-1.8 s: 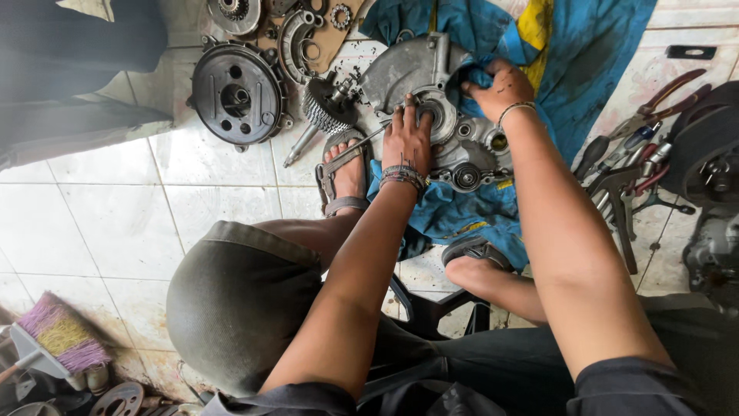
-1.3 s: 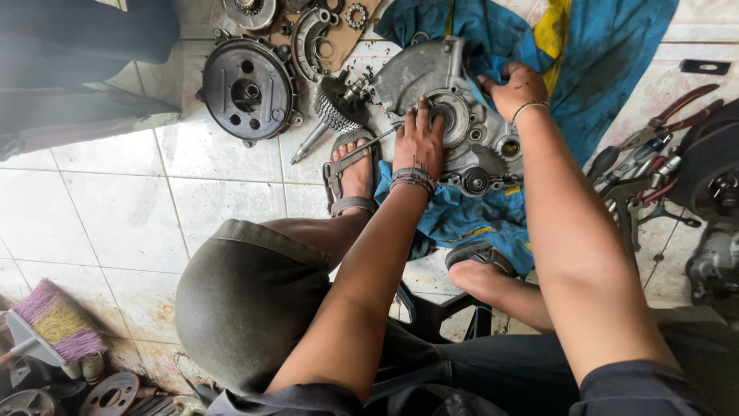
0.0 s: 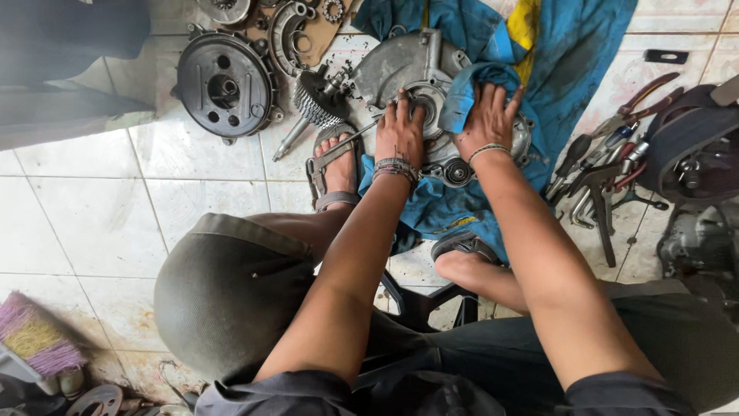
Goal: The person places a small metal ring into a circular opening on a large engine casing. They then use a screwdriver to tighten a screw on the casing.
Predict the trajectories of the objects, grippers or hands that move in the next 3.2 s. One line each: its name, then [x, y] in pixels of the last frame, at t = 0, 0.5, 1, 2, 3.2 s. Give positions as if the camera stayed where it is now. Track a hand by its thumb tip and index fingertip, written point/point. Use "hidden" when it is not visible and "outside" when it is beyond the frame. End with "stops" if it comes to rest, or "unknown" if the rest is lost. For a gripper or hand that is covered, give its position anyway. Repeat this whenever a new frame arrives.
blue cleaning rag: [471, 90] [460, 78] [540, 116] [502, 172] [557, 150]
left hand: [432, 147]/[420, 110] [431, 148]/[420, 112] [430, 148]/[418, 110] [442, 114]/[420, 74] [472, 110]/[458, 53]
right hand: [459, 118]/[474, 93] [450, 92]/[474, 75] [524, 131]/[534, 133] [474, 173]/[474, 183] [525, 155]/[523, 163]

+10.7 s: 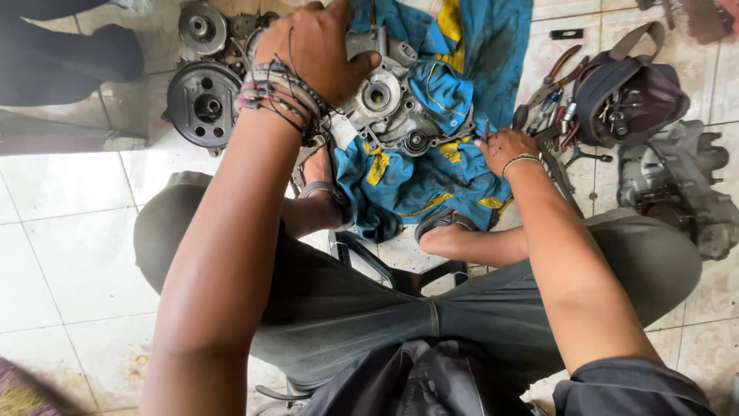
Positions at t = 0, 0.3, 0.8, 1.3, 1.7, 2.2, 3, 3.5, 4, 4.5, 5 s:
long thin metal tool: hidden [449, 130] [466, 157] [487, 157] [537, 239] [400, 136] [394, 144] stops
grey metal engine casing: [383, 97] [383, 97] [383, 97] [383, 97] [383, 97] [359, 81] [402, 94] [405, 102] stops
left hand: [379, 64]/[348, 21] [423, 121]/[418, 102] [461, 164]/[465, 148] [415, 116]/[438, 118] [407, 160]/[419, 164] [340, 140]/[334, 144] [376, 136]/[374, 137] [381, 140]/[377, 142] stops
right hand: [474, 145]/[485, 148] [466, 160]/[475, 177] [480, 196]/[467, 202] [527, 235]/[531, 208] [596, 240]/[571, 182] [410, 152]/[394, 130] [401, 151]/[389, 138] [403, 156]/[392, 144] stops

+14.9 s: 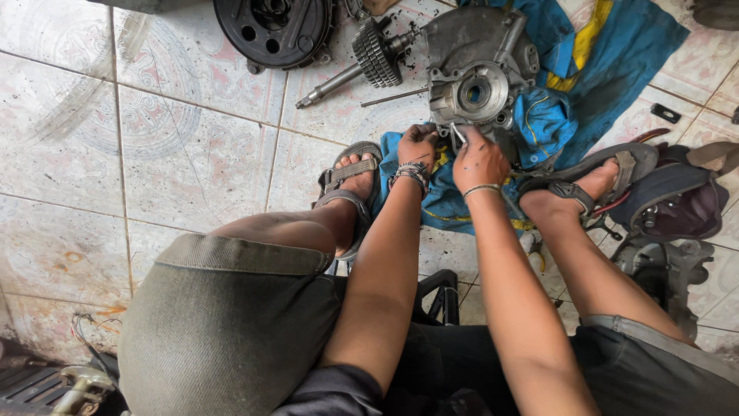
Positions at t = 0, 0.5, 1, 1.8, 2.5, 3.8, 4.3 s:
long thin metal tool: [461, 136] [516, 122] [501, 129] [507, 130] [503, 144] [477, 184] [471, 179]
right hand: [469, 151]/[459, 137] [473, 127]/[462, 125] [461, 132]/[450, 132] [462, 133]/[453, 131] [461, 137]/[454, 134] [447, 151]/[442, 146] [444, 145]/[440, 140]

